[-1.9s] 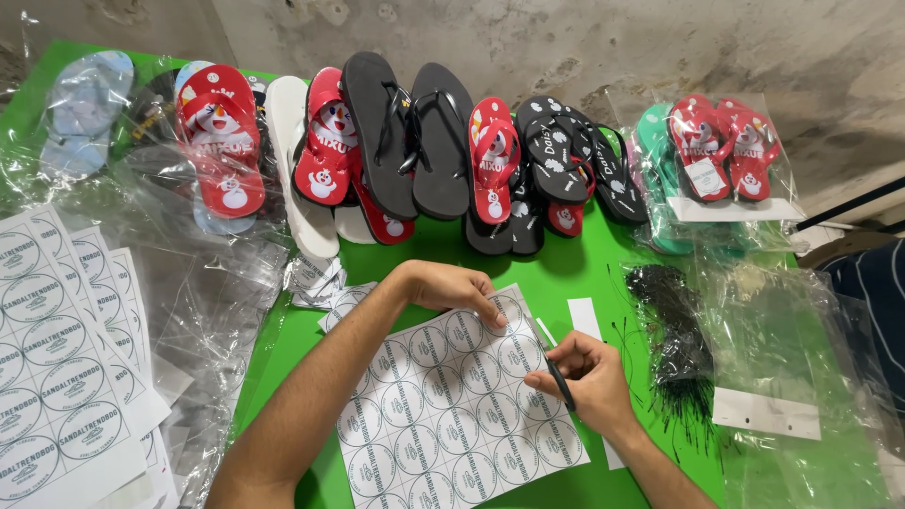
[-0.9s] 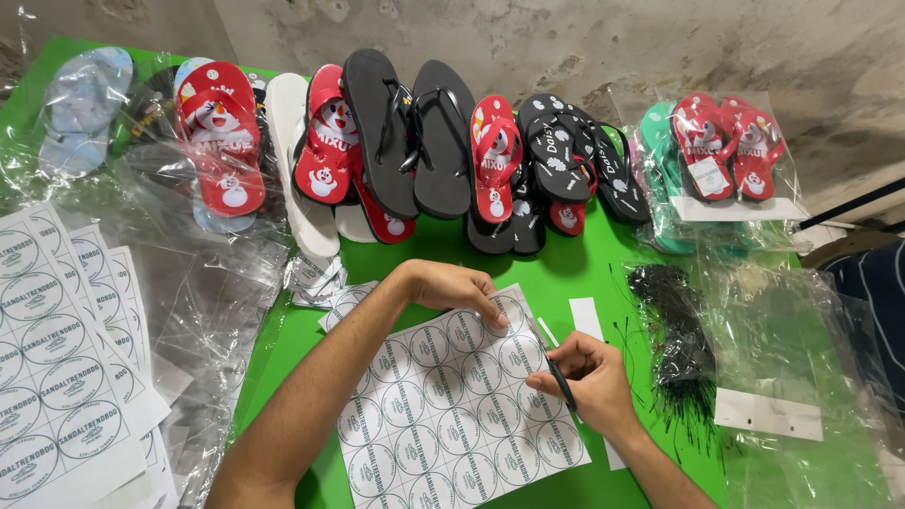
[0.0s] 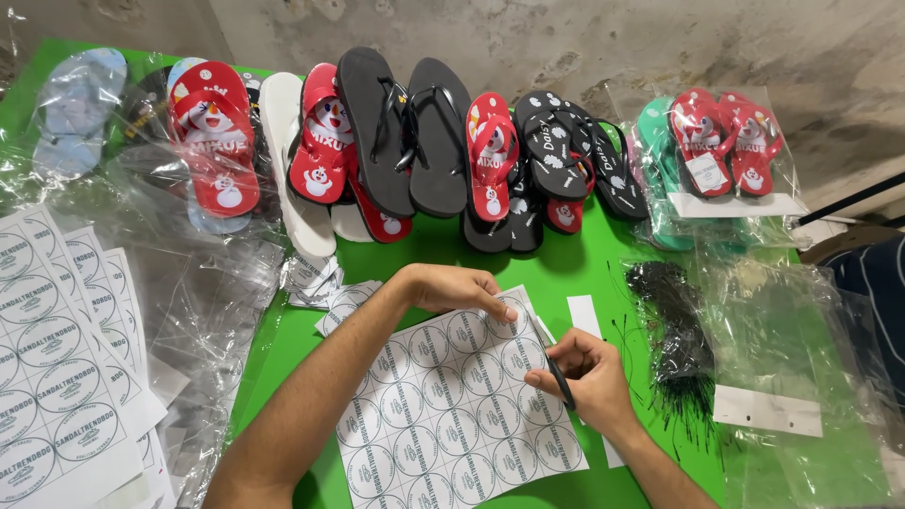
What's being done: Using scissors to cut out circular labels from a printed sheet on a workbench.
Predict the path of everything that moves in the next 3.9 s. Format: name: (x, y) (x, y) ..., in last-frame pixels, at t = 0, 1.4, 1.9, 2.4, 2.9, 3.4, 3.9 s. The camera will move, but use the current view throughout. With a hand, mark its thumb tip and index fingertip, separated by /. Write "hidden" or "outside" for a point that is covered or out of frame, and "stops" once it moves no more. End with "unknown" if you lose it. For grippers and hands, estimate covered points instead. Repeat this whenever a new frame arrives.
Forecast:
left hand: (515, 320)/(493, 332) (515, 322)/(499, 336) (515, 324)/(499, 339) (515, 323)/(482, 327) (515, 324)/(477, 319) (515, 326)/(481, 326) (514, 328)/(478, 331)

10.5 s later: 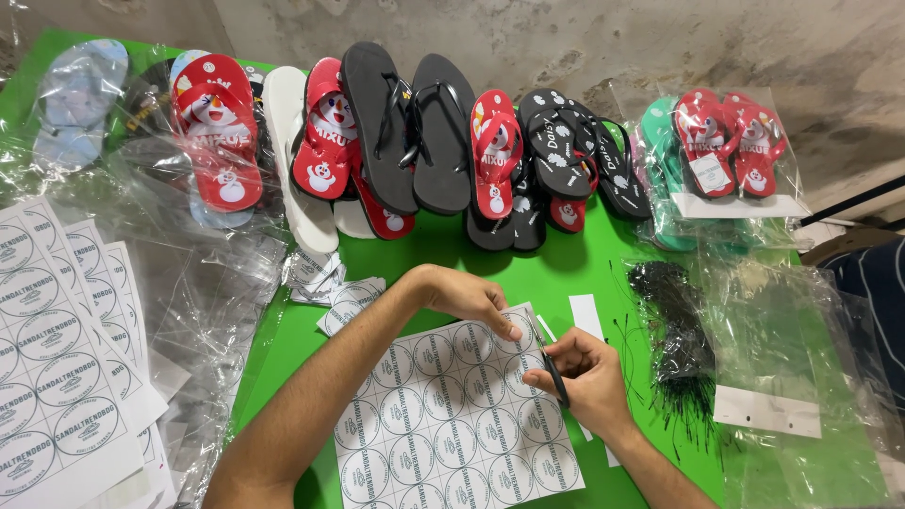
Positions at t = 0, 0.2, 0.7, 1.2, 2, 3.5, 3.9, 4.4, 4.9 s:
printed sheet of circular labels: (448, 421) (448, 421) (449, 423) (449, 423) (444, 421) (469, 351) (456, 363) (448, 374) (478, 335)
black-handled scissors: (549, 363) (548, 363) (549, 363) (549, 363) (556, 351) (635, 323) (611, 334) (580, 352) (600, 349)
left hand: (520, 338)/(495, 351) (519, 338)/(501, 354) (521, 340)/(489, 348) (521, 343)/(495, 354) (521, 346)/(496, 355) (470, 275)/(484, 261) (467, 265)/(489, 237) (481, 280)/(502, 259) (493, 212)/(514, 181)
right hand: (527, 377)/(546, 363) (525, 377)/(547, 363) (525, 379)/(547, 363) (525, 378)/(546, 364) (529, 365)/(550, 346) (601, 329)/(625, 317) (580, 343)/(598, 324) (556, 365)/(572, 337) (568, 357)/(589, 330)

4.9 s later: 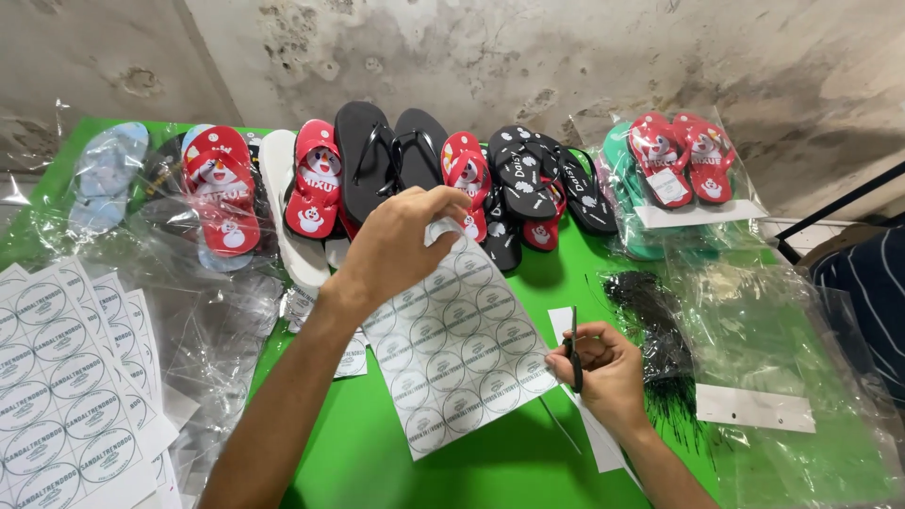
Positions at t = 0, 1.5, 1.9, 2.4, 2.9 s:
printed sheet of circular labels: (450, 344) (460, 295) (459, 275) (429, 262) (428, 268)
black-handled scissors: (574, 353) (579, 346) (569, 351) (555, 317) (546, 337)
left hand: (455, 234)/(468, 206) (516, 373)/(529, 374) (506, 353)/(527, 374) (485, 330)/(510, 347) (492, 329)/(505, 355)
right hand: (545, 364)/(563, 337) (550, 356)/(566, 334) (541, 363)/(556, 338) (529, 332)/(552, 308) (525, 347)/(535, 330)

